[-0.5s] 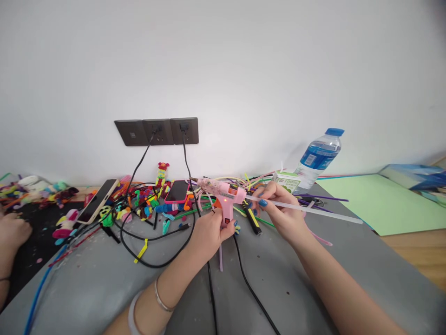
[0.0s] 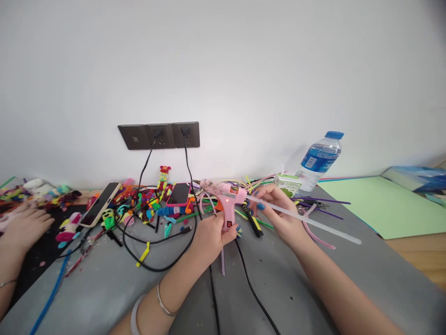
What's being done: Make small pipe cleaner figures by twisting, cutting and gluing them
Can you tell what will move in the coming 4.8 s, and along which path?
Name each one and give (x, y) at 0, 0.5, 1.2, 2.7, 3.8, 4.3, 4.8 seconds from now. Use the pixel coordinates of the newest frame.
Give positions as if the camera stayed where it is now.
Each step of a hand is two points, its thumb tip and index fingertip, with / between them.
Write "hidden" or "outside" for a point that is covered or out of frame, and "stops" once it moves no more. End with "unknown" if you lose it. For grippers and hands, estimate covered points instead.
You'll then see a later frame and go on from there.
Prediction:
pink hot glue gun: (226, 197) (242, 203) (281, 177) (264, 187) (264, 186) (262, 187) (259, 190)
long translucent glue stick: (303, 219) (299, 216) (330, 200) (332, 208) (328, 206) (328, 207) (323, 205)
blue and yellow pipe cleaner piece: (239, 231) (236, 232) (231, 233) (226, 202) (227, 204) (227, 203) (224, 203)
left hand: (236, 223)/(229, 227) (248, 239)/(238, 226) (224, 234)/(227, 228) (224, 213)/(216, 204) (222, 215)/(219, 210) (225, 213)/(221, 203) (224, 208)/(221, 199)
right hand: (257, 203)/(258, 200) (244, 210)/(240, 224) (292, 173)/(269, 184) (254, 192)/(249, 194) (254, 193)/(248, 195) (253, 194)/(247, 195) (251, 196)/(244, 198)

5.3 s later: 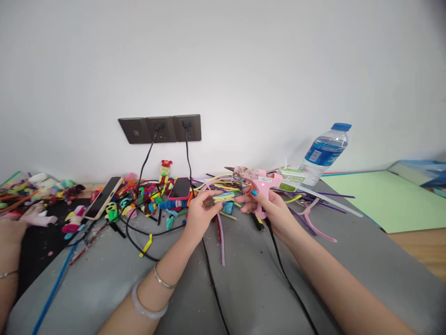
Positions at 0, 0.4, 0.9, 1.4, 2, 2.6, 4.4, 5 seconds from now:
pink hot glue gun: (261, 183) (269, 178) (272, 187) (266, 190) (267, 189) (266, 190) (370, 249) (363, 240)
long translucent glue stick: (322, 196) (300, 177) hidden hidden hidden (353, 188) (405, 245) (384, 242)
blue and yellow pipe cleaner piece: (224, 197) (216, 191) (215, 189) (217, 191) stops
left hand: (225, 202)/(222, 194) (217, 194)/(214, 188) (216, 196)/(212, 186) (217, 198)/(214, 189) (217, 197)/(214, 188) (216, 196)/(211, 189) (221, 197)/(212, 191) (220, 197)/(212, 191)
right hand: (252, 190)/(245, 192) (261, 187)/(256, 195) (268, 195)/(270, 209) (261, 199)/(276, 215) (261, 199)/(277, 214) (257, 201)/(270, 208) (358, 230)/(369, 242) (237, 191)/(231, 186)

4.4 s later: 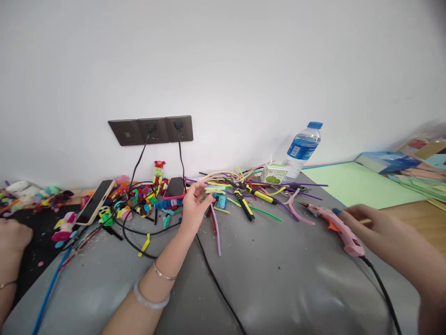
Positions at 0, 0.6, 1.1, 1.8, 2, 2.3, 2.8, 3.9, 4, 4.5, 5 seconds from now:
long translucent glue stick: (364, 221) (348, 220) stops
right hand: (331, 213)/(340, 222) (229, 187)/(224, 182) (222, 195)/(219, 188) (221, 191)/(220, 188) (219, 190)/(221, 189) (219, 188)/(219, 189) (221, 188)/(219, 189) (221, 190)/(224, 192) stops

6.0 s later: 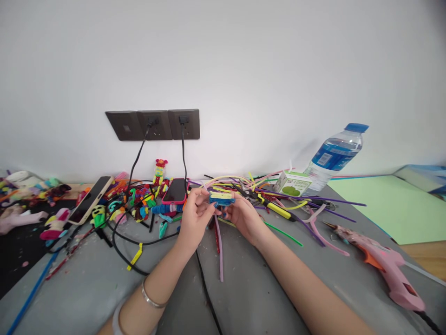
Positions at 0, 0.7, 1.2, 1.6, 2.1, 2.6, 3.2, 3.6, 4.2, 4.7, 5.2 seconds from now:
left hand: (217, 202)/(207, 196) (217, 203)/(209, 197) (219, 203)/(218, 196) (214, 199)/(220, 195) (218, 201)/(223, 195) (218, 201)/(223, 196) (217, 201)/(217, 199) (218, 200)/(215, 199) (217, 200)/(215, 199) (223, 205)/(217, 196) (220, 203)/(216, 192)
right hand: (228, 199)/(227, 200) (228, 199)/(227, 201) (228, 200)/(230, 203) (227, 202)/(231, 204) (225, 205)/(231, 206) (224, 206)/(229, 205) (225, 207)/(228, 207) (226, 205)/(228, 207) (223, 207)/(229, 207) (228, 204)/(231, 206) (230, 199)/(228, 200)

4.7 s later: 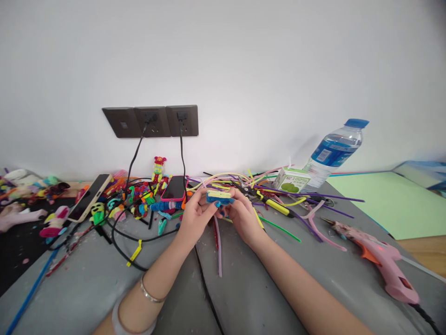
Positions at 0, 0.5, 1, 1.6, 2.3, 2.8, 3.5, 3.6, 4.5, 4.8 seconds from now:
blue and yellow pipe cleaner piece: (219, 196) (217, 195) (219, 196) (211, 192) (215, 194) (214, 194) (209, 194) (209, 195) (215, 199) (215, 200)
yellow and black cutting pliers: (264, 202) (264, 202) (264, 202) (264, 202) (257, 196) (275, 177) (262, 182) (263, 181) (250, 202) (250, 202)
left hand: (221, 201)/(215, 193) (218, 200)/(214, 189) (219, 204)/(214, 185) (211, 196)/(209, 185) (215, 198)/(211, 190) (213, 199)/(208, 189) (208, 192)/(207, 187) (209, 193)/(206, 189) (216, 199)/(213, 189) (215, 197)/(213, 192)
right hand: (226, 200)/(229, 202) (229, 195)/(227, 197) (225, 197)/(223, 195) (239, 189)/(243, 186) (251, 199)/(254, 188) (285, 162)/(269, 177) (270, 172)/(254, 174) (267, 172)/(246, 177) (253, 214)/(241, 199) (253, 213)/(241, 198)

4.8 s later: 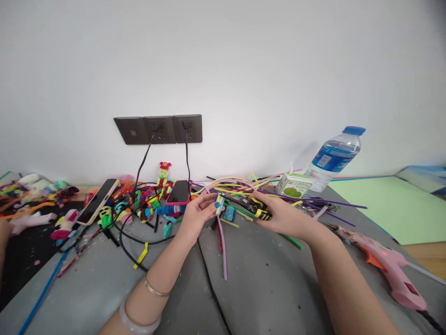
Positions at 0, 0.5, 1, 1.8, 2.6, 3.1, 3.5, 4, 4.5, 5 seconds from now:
blue and yellow pipe cleaner piece: (220, 204) (220, 204) (221, 203) (223, 210) (219, 207) (217, 207) (216, 208) (218, 205) (224, 212) (225, 211)
left hand: (219, 201)/(217, 196) (220, 202)/(218, 196) (221, 204)/(219, 196) (224, 208)/(220, 200) (226, 207)/(220, 203) (225, 204)/(217, 204) (223, 205)/(216, 204) (222, 204)/(216, 201) (228, 214)/(227, 204) (226, 218)/(227, 204)
right hand: (256, 217)/(244, 202) (258, 218)/(247, 206) (257, 215)/(247, 200) (253, 219)/(246, 206) (254, 220)/(246, 207) (255, 220)/(246, 207) (254, 220)/(246, 207) (254, 220)/(246, 206) (251, 216)/(246, 202) (248, 209)/(244, 195)

